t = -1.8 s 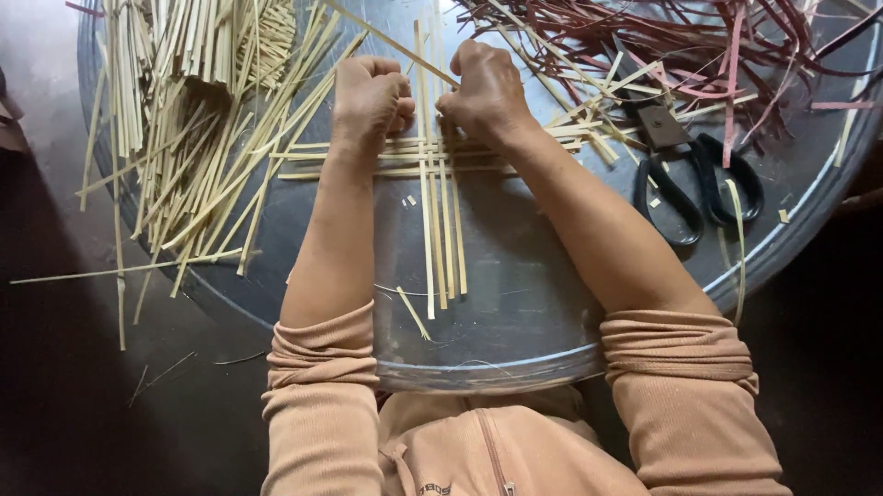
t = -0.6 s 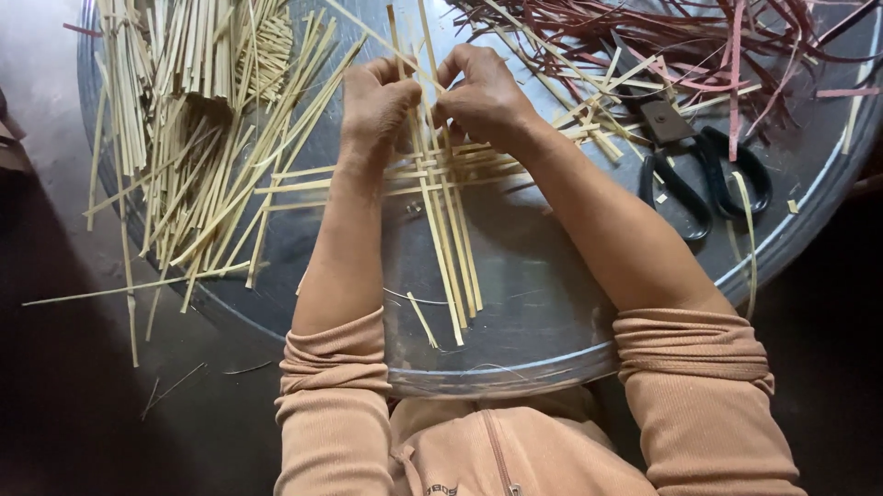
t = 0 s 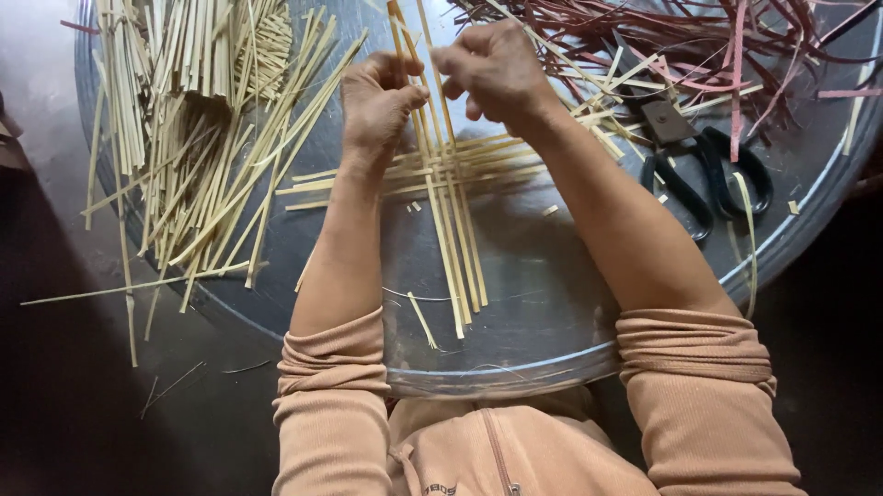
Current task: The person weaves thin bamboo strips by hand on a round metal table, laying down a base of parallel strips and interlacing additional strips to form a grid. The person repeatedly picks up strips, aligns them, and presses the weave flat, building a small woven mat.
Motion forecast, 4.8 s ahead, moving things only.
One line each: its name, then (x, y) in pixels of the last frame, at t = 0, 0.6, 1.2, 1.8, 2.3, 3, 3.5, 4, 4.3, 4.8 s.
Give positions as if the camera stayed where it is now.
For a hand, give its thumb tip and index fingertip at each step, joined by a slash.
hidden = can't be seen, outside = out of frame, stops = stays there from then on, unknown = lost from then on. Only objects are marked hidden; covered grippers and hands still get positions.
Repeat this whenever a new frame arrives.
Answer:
thin pale bamboo strip: (448, 66) (472, 74) (434, 118) (437, 139) stops
left hand: (428, 88)/(422, 73) (428, 83)/(431, 67) (459, 178)/(406, 112) (456, 179)/(407, 143) (456, 178)/(411, 165) (453, 179)/(413, 162) (415, 163)/(409, 140) (424, 164)/(415, 159) stops
right hand: (435, 57)/(448, 81) (472, 55)/(481, 66) (463, 105)/(453, 90) (492, 125)/(459, 137) (495, 133)/(469, 147) (484, 141)/(464, 142) (480, 131)/(467, 135) (436, 130)/(446, 129) stops

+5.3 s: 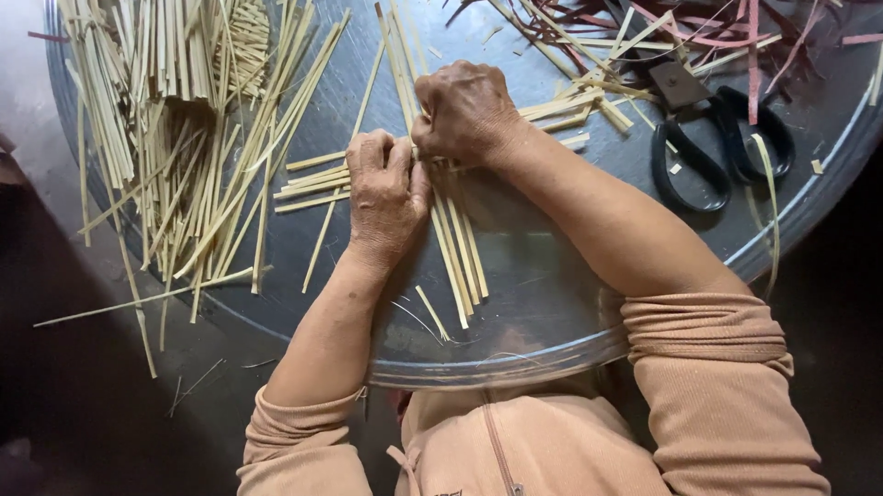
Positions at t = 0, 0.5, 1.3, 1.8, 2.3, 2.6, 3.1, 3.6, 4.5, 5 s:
woven bamboo strip lattice: (429, 157) (430, 160) (429, 156) (432, 154) (439, 149) (441, 148) (437, 147) (430, 156) (395, 60) (410, 116)
left hand: (417, 164)/(410, 150) (416, 162)/(407, 150) (424, 159)/(401, 142) (423, 158)/(408, 141) (433, 159)/(419, 140) (433, 161)/(421, 139) (429, 159)/(421, 137) (391, 150)/(391, 126) (315, 163)/(301, 138) (381, 178)/(379, 148)
right hand: (426, 117)/(437, 116) (426, 116)/(435, 115) (469, 118)/(458, 127) (465, 120)/(457, 128) (474, 110)/(465, 128) (461, 119)/(452, 132) (461, 123)/(454, 122) (454, 134)/(449, 130) (438, 51)/(464, 55) (454, 118)/(442, 100)

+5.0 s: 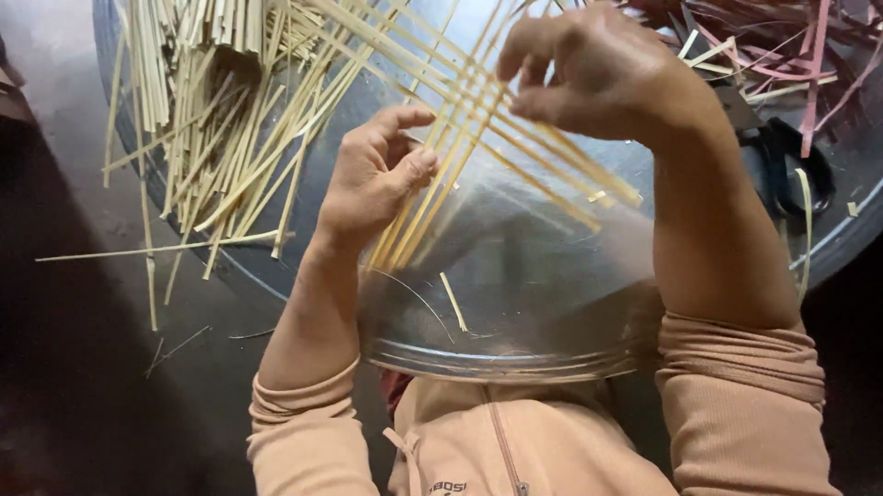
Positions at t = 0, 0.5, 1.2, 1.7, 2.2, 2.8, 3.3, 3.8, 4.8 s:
woven bamboo strip lattice: (473, 96) (471, 158) (470, 160) (470, 160) (471, 160) (478, 166) (487, 159) stops
thin pale bamboo strip: (422, 76) (422, 76) (422, 76) (422, 76) (422, 76) (422, 76) (387, 132) (386, 132) (420, 95)
left hand: (433, 154)/(435, 124) (428, 184)/(445, 175) (425, 183)/(440, 176) (430, 182)/(442, 164) (425, 185)/(445, 169) (338, 150)/(336, 140) (358, 159)/(346, 159) (354, 163)/(340, 158) (84, 256)/(149, 199)
right hand: (520, 103)/(510, 85) (480, 192)/(508, 169) (482, 185)/(496, 176) (481, 183)/(493, 178) (480, 183)/(489, 178) (477, 173)/(488, 162) (505, 123)/(505, 111) (507, 118)/(500, 105) (468, 64)/(476, 68)

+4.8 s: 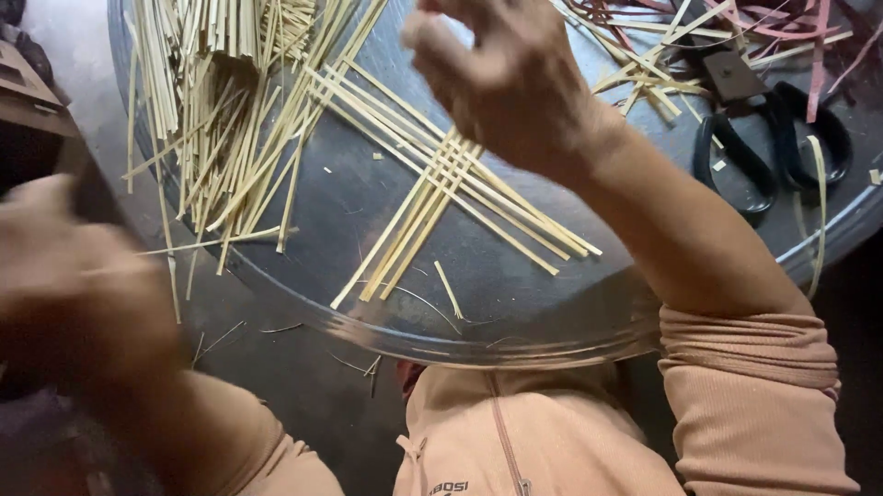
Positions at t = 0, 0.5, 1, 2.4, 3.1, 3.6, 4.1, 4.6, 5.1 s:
woven bamboo strip lattice: (451, 163) (451, 163) (453, 171) (481, 203) (463, 208) (456, 210) (438, 210) (427, 208) (434, 204)
thin pale bamboo strip: (392, 86) (409, 58) (469, 133) (535, 134) (529, 137) (506, 127) (482, 116) (470, 105) (469, 104)
left hand: (73, 248)/(130, 196) (471, 241)/(463, 203) (492, 287)/(496, 246) (495, 122)/(486, 107) (481, 111)/(449, 129) (479, 113)/(470, 117) (466, 124)/(461, 112) (467, 126)/(449, 129) (481, 126)/(473, 126)
right hand: (421, 48)/(426, 52) (452, 54)/(433, 59) (511, 117)/(479, 111) (531, 139)/(517, 143) (505, 157)/(515, 122) (490, 153)/(496, 134) (481, 155)/(490, 142) (466, 149)/(476, 134) (470, 142)/(480, 138)

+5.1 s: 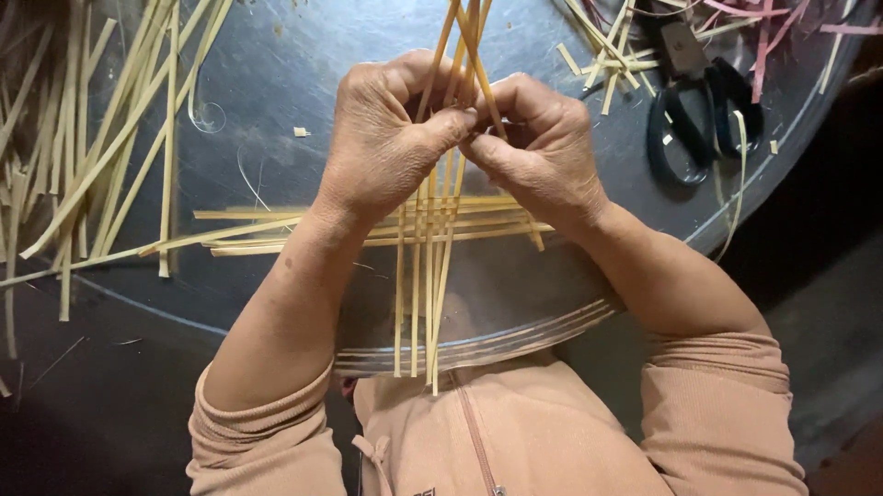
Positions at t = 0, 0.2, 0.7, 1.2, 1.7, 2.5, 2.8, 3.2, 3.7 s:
woven bamboo strip lattice: (430, 219) (430, 220) (431, 218) (426, 214) (429, 211) (432, 208) (430, 205) stops
thin pale bamboo strip: (486, 91) (486, 90) (585, 33) (460, 136) (443, 151) (432, 157) (430, 160) (423, 157) (433, 155)
left hand: (477, 113)/(472, 115) (485, 109)/(476, 110) (480, 118)/(467, 118) (461, 103)/(470, 102) (465, 98)/(452, 112) (453, 81)/(390, 8) (439, 200)/(419, 137) (440, 207)/(412, 150) (443, 208)/(410, 153)
right hand: (459, 132)/(473, 126) (471, 127)/(467, 121) (566, 67)/(548, 55) (483, 145)/(476, 143) (480, 151)/(479, 137) (489, 151)/(486, 150) (492, 147)/(482, 156) (485, 151)/(472, 156) (486, 130)/(492, 127)

